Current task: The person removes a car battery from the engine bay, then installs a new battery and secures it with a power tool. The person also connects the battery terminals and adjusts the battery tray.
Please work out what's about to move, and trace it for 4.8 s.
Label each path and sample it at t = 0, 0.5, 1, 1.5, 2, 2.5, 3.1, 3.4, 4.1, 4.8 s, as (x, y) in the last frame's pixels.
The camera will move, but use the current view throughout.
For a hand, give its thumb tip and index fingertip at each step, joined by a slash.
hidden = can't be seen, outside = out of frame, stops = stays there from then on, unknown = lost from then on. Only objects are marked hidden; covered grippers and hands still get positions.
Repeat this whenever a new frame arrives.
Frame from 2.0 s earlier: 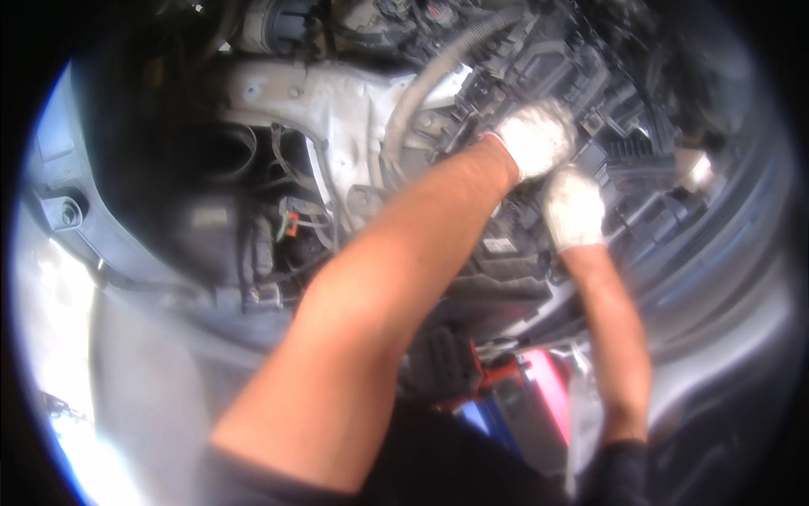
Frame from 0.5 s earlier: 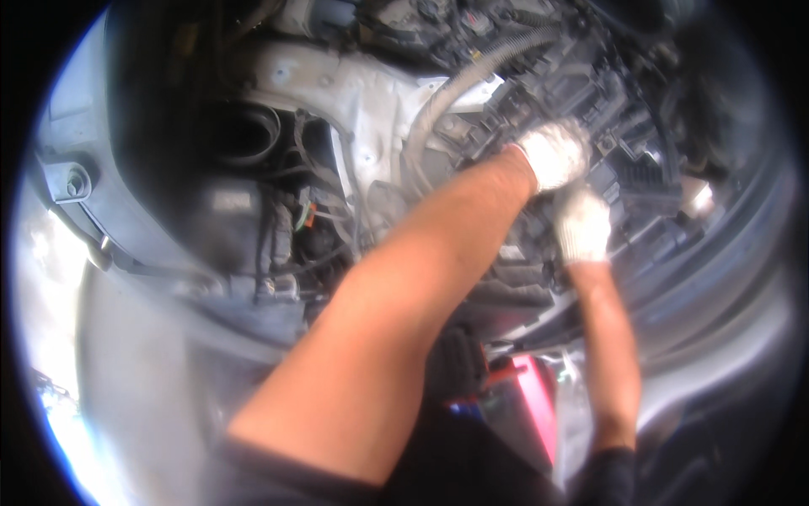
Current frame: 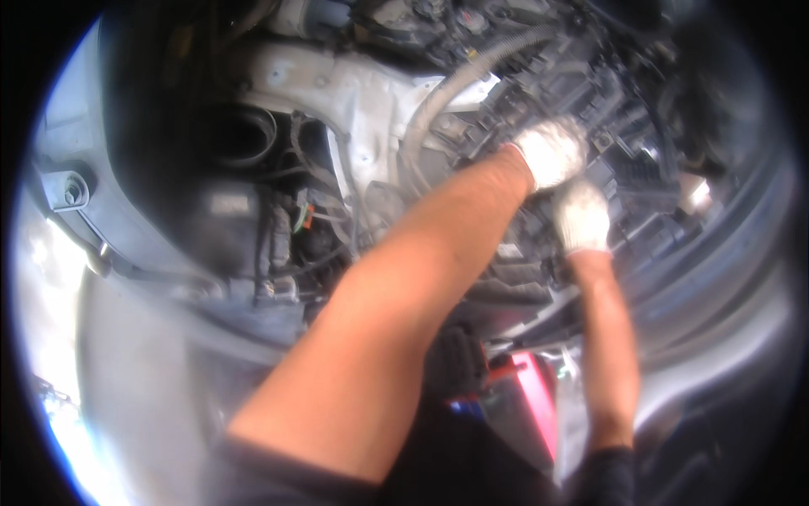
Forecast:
left hand: (567, 157)/(566, 151) (567, 156)/(566, 150) (567, 157)/(568, 151) (568, 159)/(569, 153) (545, 170)/(543, 160) (534, 158)/(535, 149) (548, 159)/(551, 144) (544, 157)/(545, 145) (481, 125)/(488, 125) (491, 126)/(501, 123)
right hand: (560, 191)/(565, 192) (557, 186)/(565, 187) (559, 189)/(566, 190) (547, 202)/(549, 201) (514, 193)/(513, 197) (491, 167)/(510, 179) (490, 148)/(501, 157) (515, 157)/(516, 163) (521, 161)/(526, 163) (511, 151)/(510, 165)

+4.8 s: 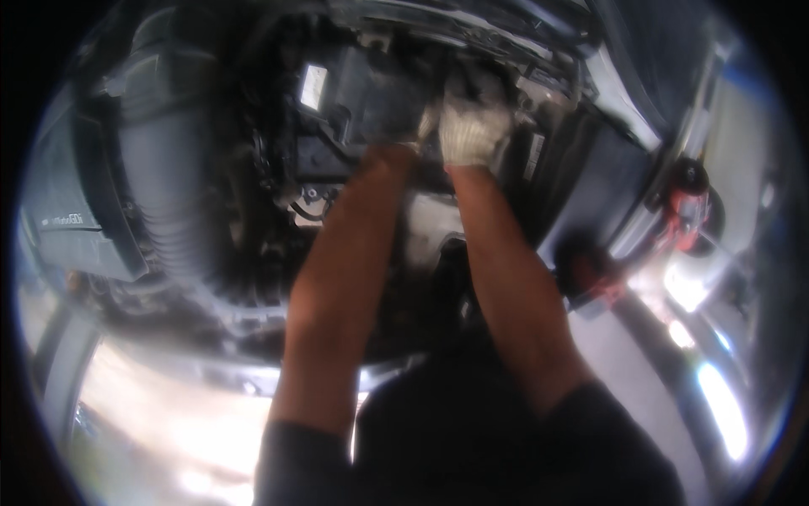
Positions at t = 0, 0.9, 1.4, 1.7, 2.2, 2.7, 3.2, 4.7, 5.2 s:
red cordless impact wrench: (676, 221) (676, 221) (676, 221) (676, 221) (676, 221) (676, 221) (676, 221) (657, 207) (659, 219)
long steel socket extension bar: (699, 108) (699, 108) (699, 108) (699, 108) (699, 108) (699, 108) (699, 108) (699, 108) (680, 55)
left hand: (432, 86)/(425, 68) (437, 83)/(430, 70) (440, 84)/(432, 74) (441, 85)/(433, 75) (441, 90)/(433, 82) (441, 88)/(436, 82) (437, 90)/(426, 79) (677, 177)/(675, 160) (674, 108)/(659, 94)
right hand: (447, 83)/(464, 73) (454, 74)/(470, 83) (441, 69)/(478, 85) (446, 70)/(470, 75) (455, 79)/(460, 69) (458, 88)/(465, 75) (459, 95)/(461, 85) (623, 245)/(629, 234) (622, 244)/(621, 219)

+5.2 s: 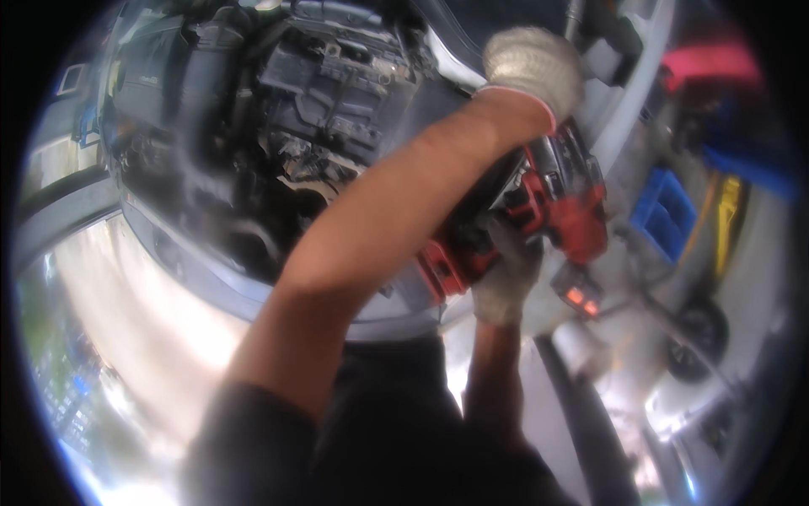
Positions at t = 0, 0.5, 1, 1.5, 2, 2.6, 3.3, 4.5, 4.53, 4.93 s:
red cordless impact wrench: (550, 209) (564, 358) (363, 449) (292, 436) (281, 63) outside outside (168, 256) (166, 292) (279, 258)
long steel socket extension bar: (573, 32) (379, 251) (210, 302) (167, 261) (284, 96) (306, 53) (294, 42) (206, 124) (202, 136) (287, 101)
left hand: (567, 84)/(557, 79) (424, 204)/(426, 241) (190, 242)/(190, 266) (161, 202)/(163, 222) (297, 62)/(308, 65) (319, 48)/(322, 42) (287, 1)/(301, 18) (237, 118)/(236, 98) (240, 158)/(228, 131) (355, 149)/(352, 142)
right hand: (494, 230)/(503, 207) (527, 364)/(529, 345) (356, 432)/(361, 423) (298, 450)/(316, 442) (261, 152)/(268, 81) outside outside (158, 186)/(187, 98) (156, 232)/(178, 145) (284, 302)/(329, 247)

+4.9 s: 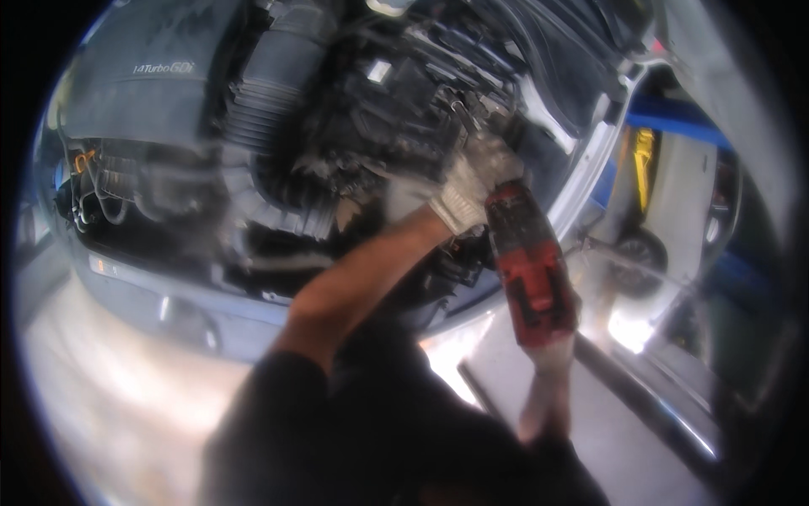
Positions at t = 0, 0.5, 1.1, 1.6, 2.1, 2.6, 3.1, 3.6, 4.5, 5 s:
red cordless impact wrench: (531, 268) (530, 252) (535, 244) (518, 245) (447, 261) (426, 250) (441, 267) (485, 230) (451, 222) (430, 224)
left hand: (526, 182)/(522, 177) (519, 173)/(518, 163) (514, 171)/(513, 164) (504, 166)/(505, 160) (454, 160)/(460, 142) (436, 168)/(441, 150) (440, 160)/(445, 140) (470, 141)/(469, 125) (453, 147)/(449, 126) (440, 148)/(444, 127)
right hand: (533, 297)/(542, 252) (500, 280)/(541, 231) (503, 268)/(524, 242) (496, 270)/(529, 217) (445, 281)/(492, 215) (427, 291)/(491, 209) (420, 293)/(488, 208) (465, 261)/(491, 206) (461, 254)/(467, 195) (431, 244)/(471, 183)

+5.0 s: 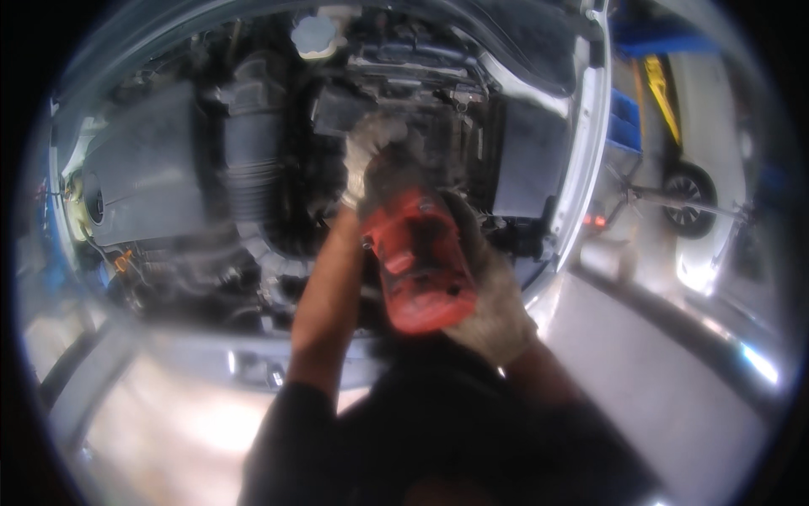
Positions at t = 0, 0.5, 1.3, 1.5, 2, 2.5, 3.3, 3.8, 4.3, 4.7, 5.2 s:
red cordless impact wrench: (417, 247) (425, 271) (599, 256) (605, 156) (582, 84) (606, 119) stops
long steel socket extension bar: hidden hidden (325, 377) (344, 415) (375, 429) (395, 418) (440, 419) (468, 418) (463, 504) (564, 477) (605, 448)
small metal socket: hidden hidden hidden hidden hidden hidden hidden (238, 307) (326, 422) (462, 440) (505, 416)
left hand: (420, 163)/(416, 142) (426, 177)/(425, 154) (339, 364)/(326, 359) (337, 397)/(343, 400) (367, 426)/(362, 414) (413, 440)/(404, 410) (273, 358)/(257, 341) (254, 319)/(245, 315) (333, 433)/(327, 418) (472, 442)/(472, 430) (523, 363)/(507, 351)
right hand: (419, 268)/(449, 193) (458, 285)/(471, 214) (576, 295)/(569, 277) (596, 163)/(590, 152) (585, 84)/(578, 84) (444, 331)/(408, 322) (500, 342)/(484, 353) (490, 402)/(470, 404) outside (649, 478)/(615, 487) (628, 448)/(613, 453)

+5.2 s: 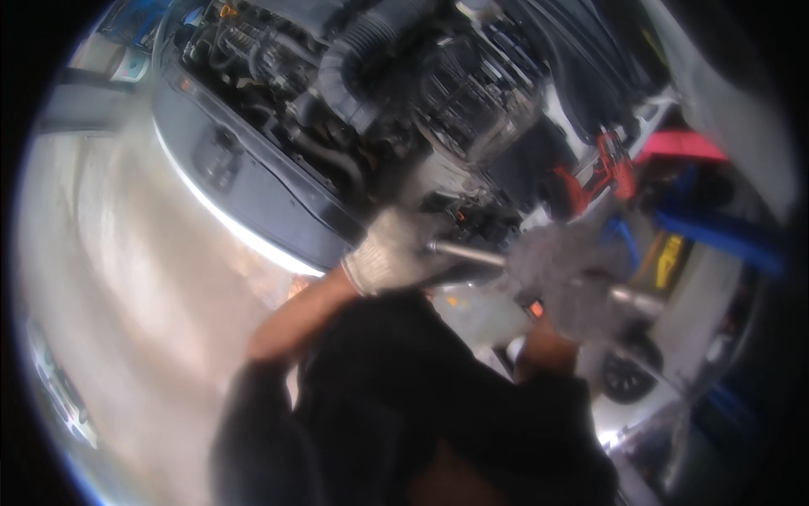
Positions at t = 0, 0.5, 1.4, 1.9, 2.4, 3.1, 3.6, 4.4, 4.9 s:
red cordless impact wrench: (607, 171) (607, 171) (607, 171) (607, 171) (610, 183) (591, 50) (591, 41) (623, 44) (618, 44)
long steel socket extension bar: (544, 272) (531, 52) (500, 55) (494, 54) (494, 54) (509, 57) (508, 67) (527, 67) (519, 59)
small metal socket: (427, 245) (490, 45) hidden hidden hidden hidden hidden hidden hidden
left hand: (455, 253)/(448, 235) (481, 79)/(468, 89) (486, 80)/(480, 65) (509, 52)/(505, 40) (506, 55)/(507, 46) (504, 59)/(514, 50) (519, 58)/(515, 49) (551, 50)/(546, 49) (549, 52)/(537, 43)
right hand: (570, 294)/(553, 283) (537, 53)/(541, 44) (507, 52)/(503, 43) (590, 185)/(594, 185) (598, 184)/(597, 182) (582, 78)/(576, 73) (602, 76)/(606, 80) (626, 64)/(602, 32) (624, 54)/(605, 29)

